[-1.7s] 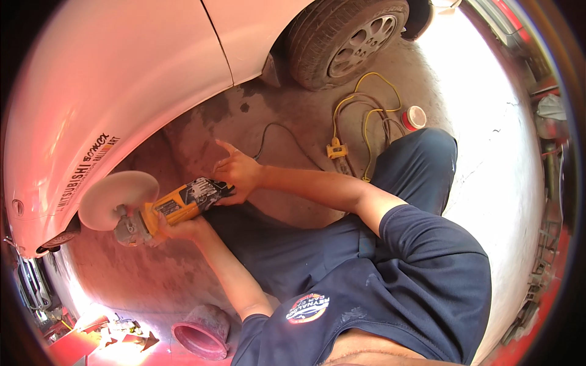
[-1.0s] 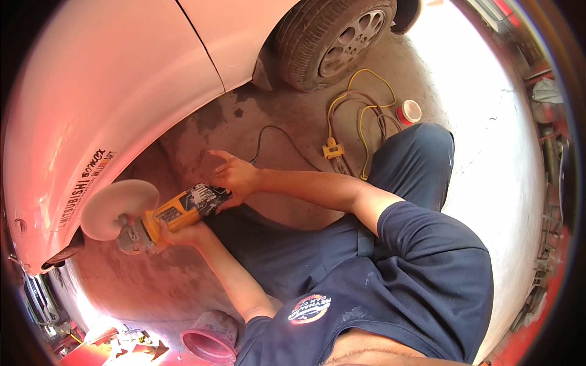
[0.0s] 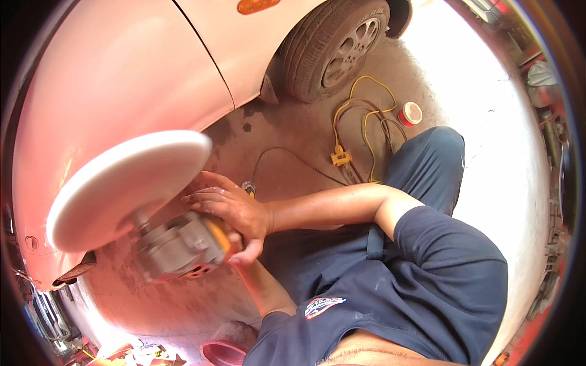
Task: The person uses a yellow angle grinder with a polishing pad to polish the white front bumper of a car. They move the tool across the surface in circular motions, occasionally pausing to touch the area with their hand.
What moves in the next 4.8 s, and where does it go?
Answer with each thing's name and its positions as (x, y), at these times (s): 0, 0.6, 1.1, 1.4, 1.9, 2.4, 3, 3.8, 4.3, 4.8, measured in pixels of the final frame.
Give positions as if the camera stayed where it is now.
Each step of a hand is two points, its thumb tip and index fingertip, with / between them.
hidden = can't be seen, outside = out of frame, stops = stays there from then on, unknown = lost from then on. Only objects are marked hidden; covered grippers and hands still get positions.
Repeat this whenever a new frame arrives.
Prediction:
yellow angle grinder with polishing pad: (200, 234) (379, 124) (446, 74) (432, 89) (402, 77) (361, 82) (321, 108) (327, 119) (210, 144) (163, 145)
left hand: (234, 238)/(202, 212) (373, 148)/(357, 102) (417, 98)/(424, 21) (334, 160)/(293, 45) (319, 161)/(289, 126) (303, 162)/(271, 146) (282, 171)/(258, 153) (271, 169)/(249, 151) (200, 196)/(185, 179) (161, 211)/(149, 205)
right hand: (236, 257)/(201, 203) (356, 148)/(383, 112) (443, 61)/(424, 26) (432, 95)/(435, 58) (421, 79)/(393, 49) (382, 74)/(352, 56) (321, 124)/(315, 78) (312, 119)/(326, 107) (194, 159)/(238, 136) (164, 162)/(202, 139)

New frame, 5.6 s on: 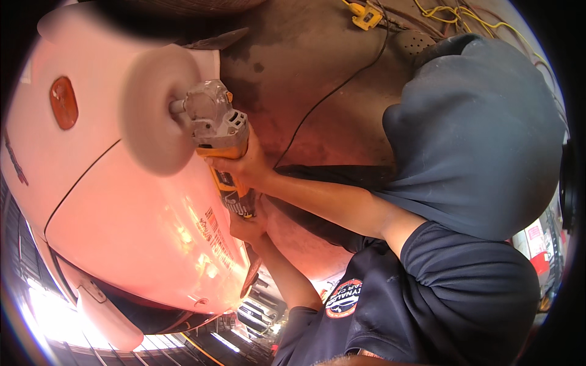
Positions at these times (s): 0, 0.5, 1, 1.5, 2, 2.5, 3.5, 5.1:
yellow angle grinder with polishing pad: (221, 143) (208, 163) (231, 139) (225, 151) (225, 146) (245, 125) (190, 152) (183, 112)
left hand: (258, 196)/(239, 200) (253, 203)/(239, 208) (266, 188)/(249, 192) (264, 194)/(246, 197) (265, 194)/(245, 199) (275, 179)/(250, 184) (262, 198)/(255, 203) (257, 176)/(246, 182)
right hand: (208, 161)/(225, 122) (197, 185)/(215, 139) (220, 157)/(238, 122) (217, 157)/(230, 122) (220, 162)/(236, 127) (236, 137)/(247, 112) (193, 188)/(209, 131) (174, 143)/(206, 92)

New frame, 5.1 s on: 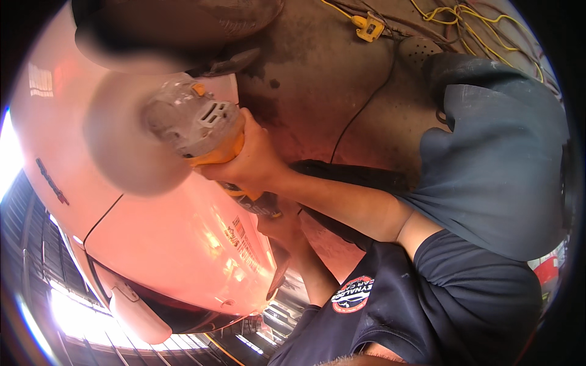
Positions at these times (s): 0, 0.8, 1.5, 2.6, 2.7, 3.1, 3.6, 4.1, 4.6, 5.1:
yellow angle grinder with polishing pad: (209, 139) (178, 143) (247, 149) (257, 146) (262, 145) (268, 151) (248, 156) (258, 168) (267, 150) (262, 158)
left hand: (278, 192)/(268, 196) (258, 195)/(253, 199) (295, 198)/(279, 203) (294, 198)/(276, 202) (299, 196)/(280, 200) (303, 197)/(284, 203) (287, 203)/(272, 206) (296, 205)/(279, 211) (302, 200)/(287, 204) (294, 206)/(279, 206)
right hand: (204, 170)/(227, 123) (171, 185)/(193, 119) (238, 169)/(249, 136) (246, 163)/(258, 136) (251, 161)/(262, 137) (258, 166)/(265, 142) (239, 177)/(252, 145) (251, 184)/(257, 151) (258, 167)/(268, 140) (251, 177)/(260, 143)

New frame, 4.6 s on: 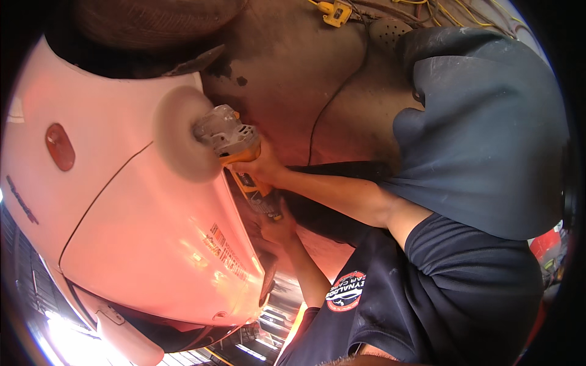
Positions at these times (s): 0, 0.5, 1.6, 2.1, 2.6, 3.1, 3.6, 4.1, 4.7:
yellow angle grinder with polishing pad: (239, 150) (234, 159) (258, 139) (261, 143) (252, 143) (256, 150) (226, 189) (246, 162) (201, 224)
left hand: (281, 200)/(265, 206) (273, 207)/(257, 209) (303, 175)/(292, 183) (300, 174)/(288, 185) (293, 180)/(279, 188) (292, 198)/(276, 207) (264, 223)/(248, 229) (274, 210)/(255, 217) (248, 245)/(250, 255)
right hand: (231, 169)/(239, 140) (224, 180)/(231, 143) (250, 150)/(249, 122) (253, 155)/(245, 128) (242, 157)/(238, 126) (247, 164)/(246, 145) (218, 204)/(214, 174) (231, 181)/(230, 161) (194, 253)/(190, 205)

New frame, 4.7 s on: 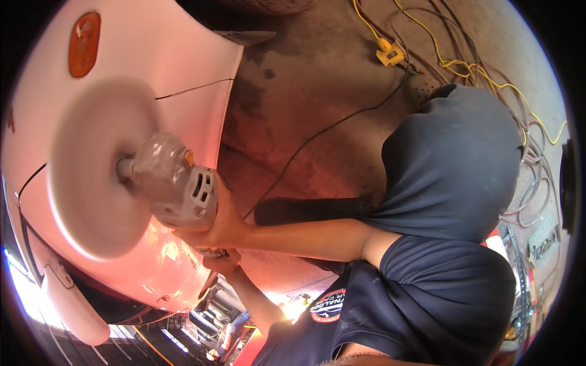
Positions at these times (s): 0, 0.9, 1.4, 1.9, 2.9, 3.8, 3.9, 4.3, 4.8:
yellow angle grinder with polishing pad: (188, 199) (177, 194) (204, 174) (206, 175) (227, 156) (240, 143) (239, 143) (242, 141) (207, 182)
left hand: (227, 236)/(223, 246) (223, 233)/(216, 242) (234, 220)/(218, 227) (234, 224)/(223, 233) (245, 214)/(224, 215) (251, 203)/(231, 206) (251, 203)/(227, 205) (252, 206)/(225, 208) (240, 227)/(216, 229)
right hand: (180, 230)/(190, 176) (170, 228)/(187, 175) (190, 198)/(212, 152) (193, 199)/(216, 158) (212, 174)/(232, 142) (231, 153)/(237, 134) (231, 151)/(233, 138) (231, 152)/(235, 138) (203, 205)/(219, 157)

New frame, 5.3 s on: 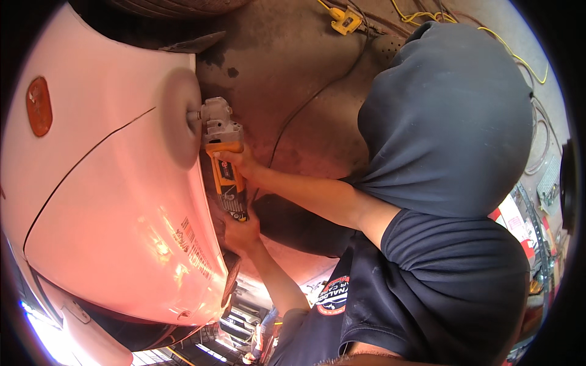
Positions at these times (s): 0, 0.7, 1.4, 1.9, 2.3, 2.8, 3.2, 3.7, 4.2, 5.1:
yellow angle grinder with polishing pad: (224, 144) (202, 135) (233, 128) (238, 123) (236, 122) (216, 122) (195, 163) (217, 153) (196, 158) (213, 146)
left hand: (249, 203)/(228, 213) (251, 194)/(229, 203) (273, 187)/(257, 202) (280, 182)/(263, 197) (281, 181)/(263, 195) (266, 180)/(247, 191) (250, 201)/(231, 209) (258, 202)/(242, 207) (246, 201)/(220, 211) (247, 195)/(229, 200)
right hand: (214, 154)/(215, 143) (194, 160)/(203, 112) (221, 142)/(226, 123) (226, 136)/(229, 122) (226, 137)/(227, 122) (205, 149)/(204, 110) (190, 191)/(186, 128) (203, 171)/(210, 132) (184, 181)/(198, 132) (199, 165)/(216, 128)

